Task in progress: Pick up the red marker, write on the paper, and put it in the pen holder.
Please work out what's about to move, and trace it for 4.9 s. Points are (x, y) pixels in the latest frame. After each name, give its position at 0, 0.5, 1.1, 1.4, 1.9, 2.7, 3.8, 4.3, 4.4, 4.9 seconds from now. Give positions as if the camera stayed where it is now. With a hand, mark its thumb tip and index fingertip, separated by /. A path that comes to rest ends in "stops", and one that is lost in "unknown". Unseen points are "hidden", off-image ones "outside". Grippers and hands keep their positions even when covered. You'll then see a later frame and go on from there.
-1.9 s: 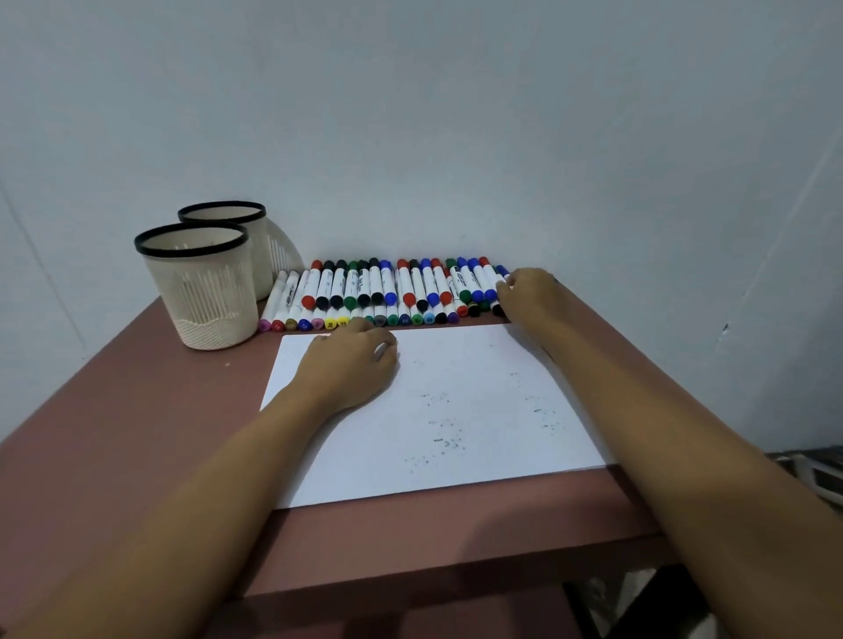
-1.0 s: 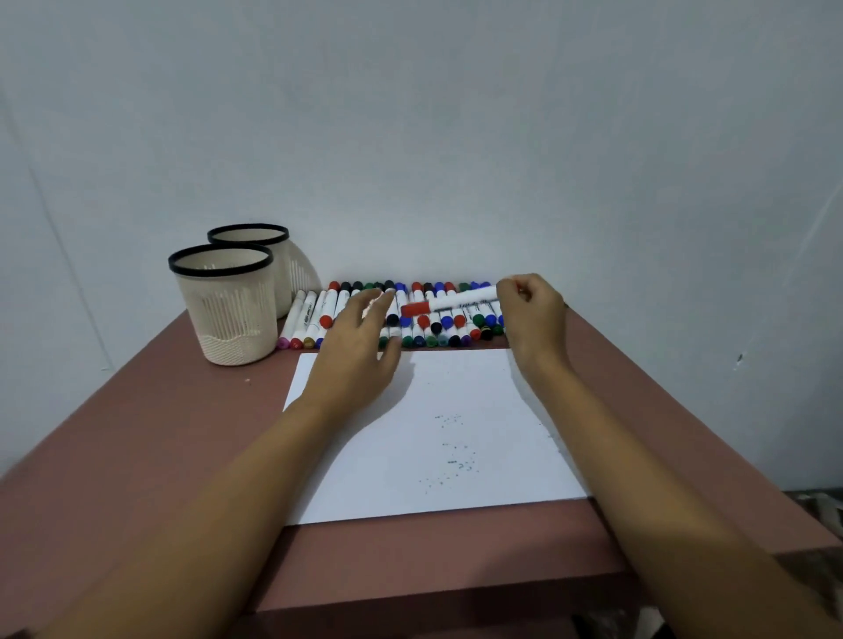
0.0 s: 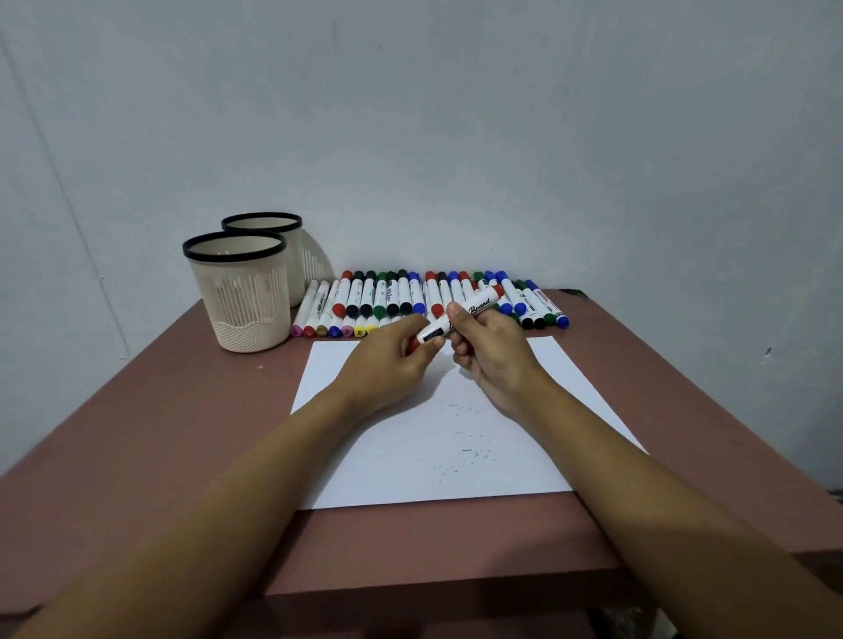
red marker: (454, 320) (506, 291) (444, 305) (466, 308) (399, 295) (378, 310) (384, 304) stops
red marker cap: (414, 344) (375, 313) (328, 321) (305, 325) (269, 332) (273, 335) stops
left hand: (440, 333)/(429, 334) (413, 306)/(401, 290) (323, 357)/(331, 357) (345, 362)/(354, 366) (301, 319)/(301, 336) (302, 322)/(302, 341) stops
right hand: (447, 303)/(448, 328) (500, 277)/(492, 289) (413, 310)/(435, 298) (440, 314)/(458, 308) (369, 314)/(391, 289) (344, 328)/(369, 308) (351, 329)/(368, 298) (350, 330)/(368, 302) (351, 325)/(376, 296) (355, 326)/(372, 294)

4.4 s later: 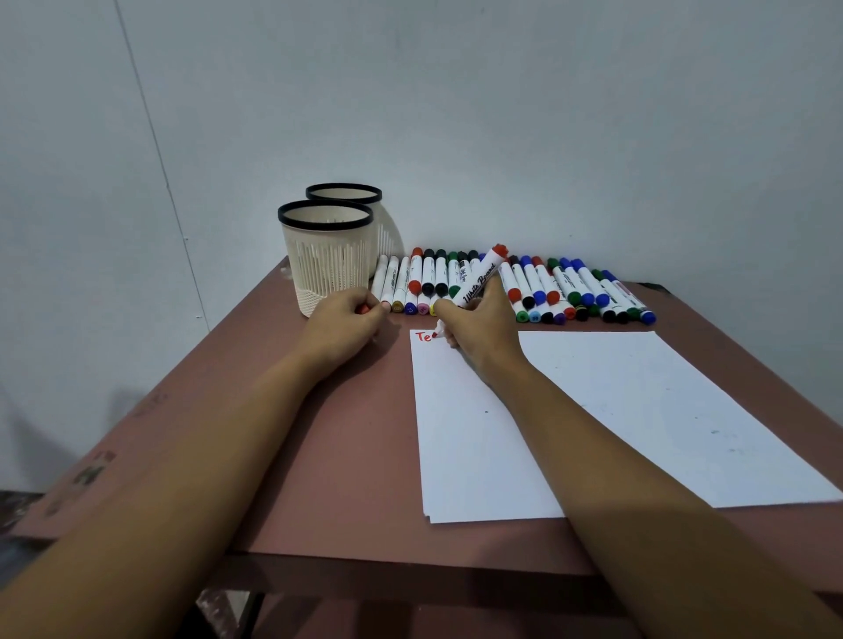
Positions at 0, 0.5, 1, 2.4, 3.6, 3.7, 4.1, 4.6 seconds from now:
red marker: (474, 285) (473, 284) (476, 284) (465, 278) (447, 271) (424, 265) (331, 116) (334, 153)
red marker cap: (365, 308) (364, 309) (365, 308) (409, 313) (397, 273) (382, 246) (311, 62) (321, 123)
left hand: (385, 297)/(383, 316) (385, 298)/(383, 317) (385, 299)/(382, 317) (423, 315)/(426, 270) (417, 272)/(412, 271) (406, 249)/(399, 249) (329, 77)/(313, 79) (343, 185)/(341, 169)
right hand: (432, 304)/(456, 276) (436, 304)/(453, 273) (439, 299)/(459, 269) (440, 280)/(440, 283) (475, 257)/(464, 274) (490, 267)/(473, 284) (449, 314)/(445, 321) (448, 314)/(444, 316)

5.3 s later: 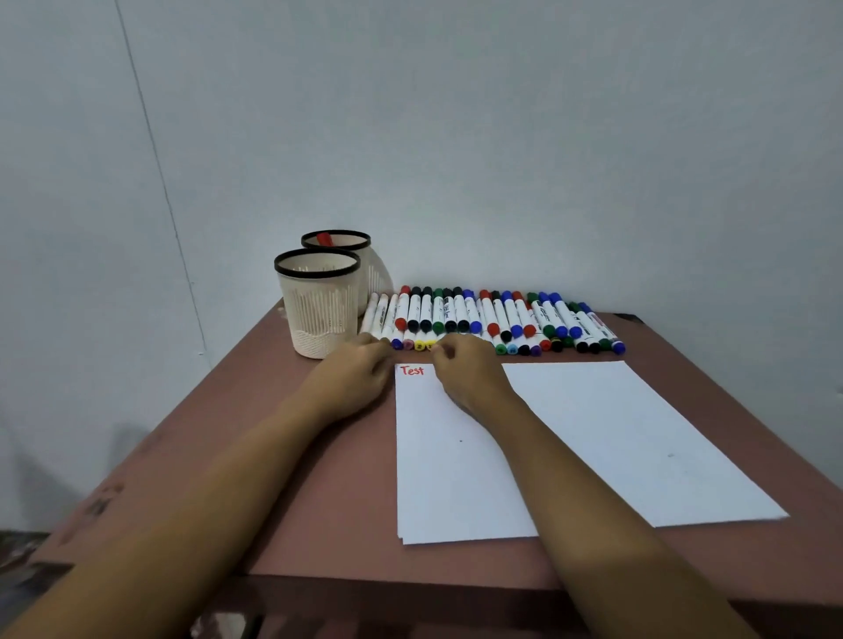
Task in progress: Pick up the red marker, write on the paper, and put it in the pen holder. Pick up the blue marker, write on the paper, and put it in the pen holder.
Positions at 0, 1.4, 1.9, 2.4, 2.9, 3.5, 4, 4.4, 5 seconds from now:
blue marker: (565, 315) (489, 302) (444, 341) (445, 331) (479, 308) (452, 334) (451, 321) (447, 329) (444, 329)
blue marker cap: (576, 332) (449, 299) (420, 313) (391, 328) (362, 342) hidden hidden hidden hidden
left hand: (386, 359)/(394, 355) (396, 351)/(402, 324) (421, 358)/(413, 361) (427, 349)/(428, 337) (384, 327)/(387, 327) (369, 331)/(377, 342) stops
right hand: (439, 341)/(437, 353) (517, 290)/(522, 309) (441, 326)/(441, 347) (447, 317)/(440, 336) (457, 302)/(467, 298) (417, 348)/(422, 348) (420, 339)/(425, 343) (415, 345)/(419, 344) (412, 345)/(418, 344)

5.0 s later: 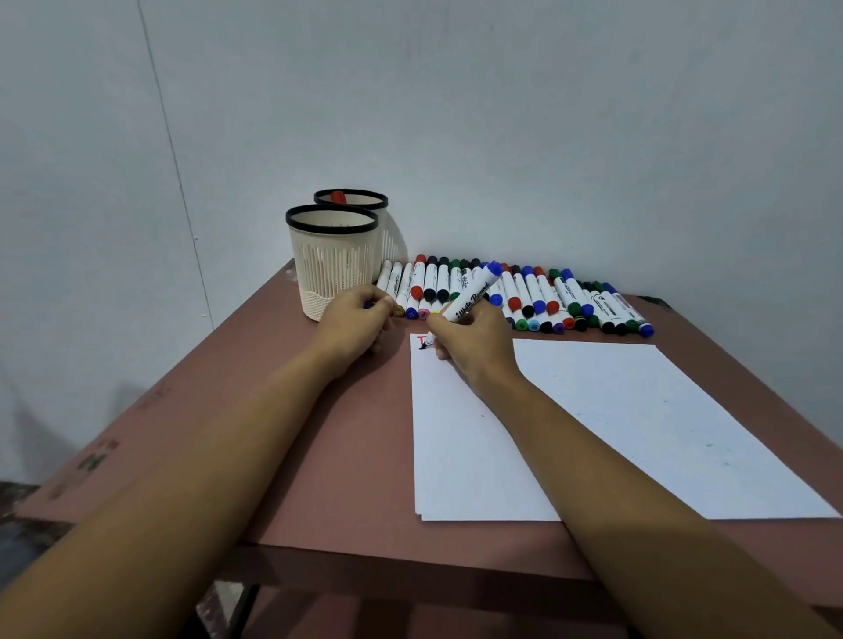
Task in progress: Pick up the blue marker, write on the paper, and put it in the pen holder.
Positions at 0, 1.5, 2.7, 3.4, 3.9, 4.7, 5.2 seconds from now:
blue marker: (466, 298) (473, 294) (515, 292) (483, 288) (472, 293) (453, 282) (343, 150)
blue marker cap: hidden (371, 304) hidden (414, 316) (419, 308) (403, 266) (323, 112)
left hand: (385, 296)/(396, 307) (388, 298)/(398, 309) (388, 299)/(408, 309) (431, 322)/(428, 250) (435, 312)/(436, 314) (423, 269)/(424, 272) (323, 128)/(325, 119)
right hand: (430, 314)/(436, 313) (435, 311)/(445, 314) (474, 294)/(480, 293) (447, 294)/(447, 295) (453, 279)/(455, 306) (517, 268)/(482, 292) (464, 316)/(459, 327)

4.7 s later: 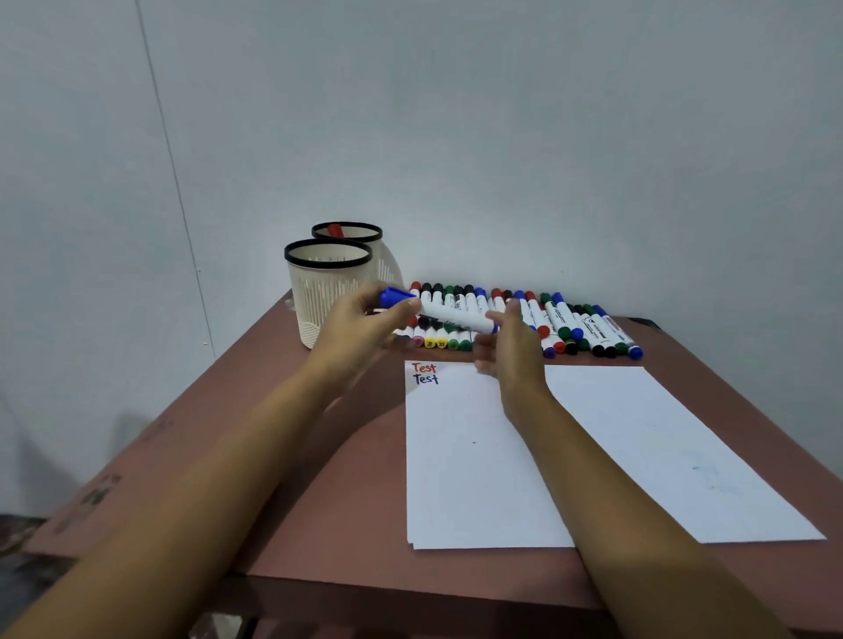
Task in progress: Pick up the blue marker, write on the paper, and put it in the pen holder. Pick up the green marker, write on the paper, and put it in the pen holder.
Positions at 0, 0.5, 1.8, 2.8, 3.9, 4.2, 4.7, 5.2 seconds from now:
blue marker: (444, 314) (340, 189) (326, 236) stops
blue marker: (566, 315) (566, 315) (566, 315) (573, 312) (472, 337) (473, 336) (471, 335) (526, 306)
blue marker cap: (395, 299) (320, 158) (324, 235) stops
blue marker cap: (577, 333) (577, 333) (577, 333) hidden (426, 352) (426, 355) (424, 358) (388, 339)
left hand: (415, 301)/(416, 304) (320, 171)/(323, 163) (401, 356)/(406, 351) (403, 354)/(408, 349) (444, 354)/(441, 340) (451, 355)/(438, 358) (459, 351)/(454, 351) (420, 328)/(417, 319)
right hand: (506, 298)/(473, 321) (457, 344)/(453, 354) (468, 337)/(458, 347) (592, 320)/(593, 322) (457, 322)/(453, 339) (463, 322)/(454, 339) (464, 320)/(455, 339) (516, 294)/(515, 300)

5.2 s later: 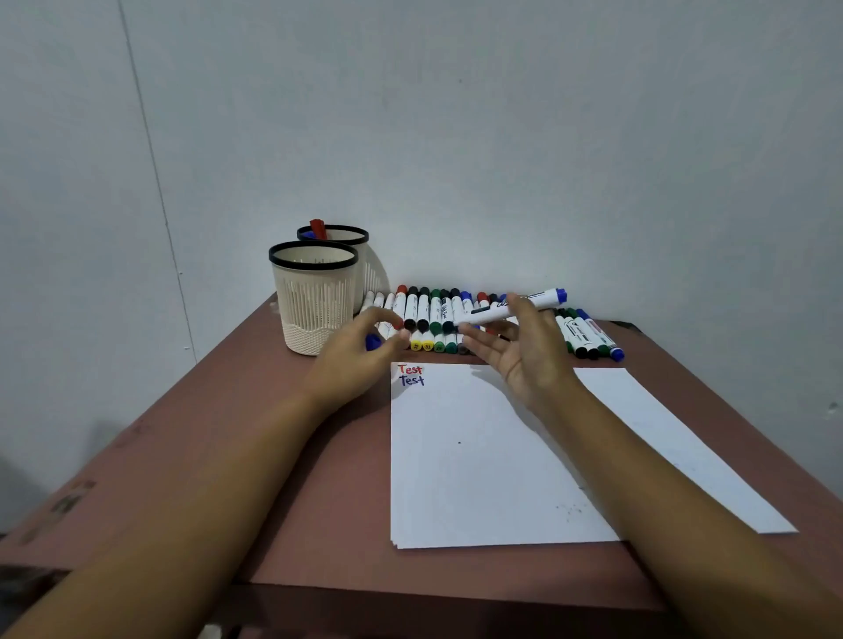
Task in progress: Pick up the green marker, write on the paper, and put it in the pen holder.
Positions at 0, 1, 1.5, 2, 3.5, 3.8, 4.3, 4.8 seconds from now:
blue marker: (511, 307) (449, 340) (449, 341) (453, 337) (461, 333) (461, 334) (490, 328) (477, 324)
blue marker cap: (374, 341) (363, 341) (363, 341) (364, 340) (363, 341) (362, 340) (381, 339) (401, 351)
left hand: (406, 329)/(403, 321) (380, 332)/(385, 344) (380, 333)/(382, 343) (381, 333)/(383, 346) (380, 334)/(383, 347) (381, 329)/(383, 341) (388, 339)/(406, 309) (411, 354)/(420, 305)
right hand: (500, 296)/(500, 301) (410, 354)/(418, 356) (409, 355)/(417, 359) (416, 349)/(424, 358) (428, 342)/(436, 351) (428, 343)/(438, 354) (455, 321)/(455, 325) (455, 321)/(449, 325)

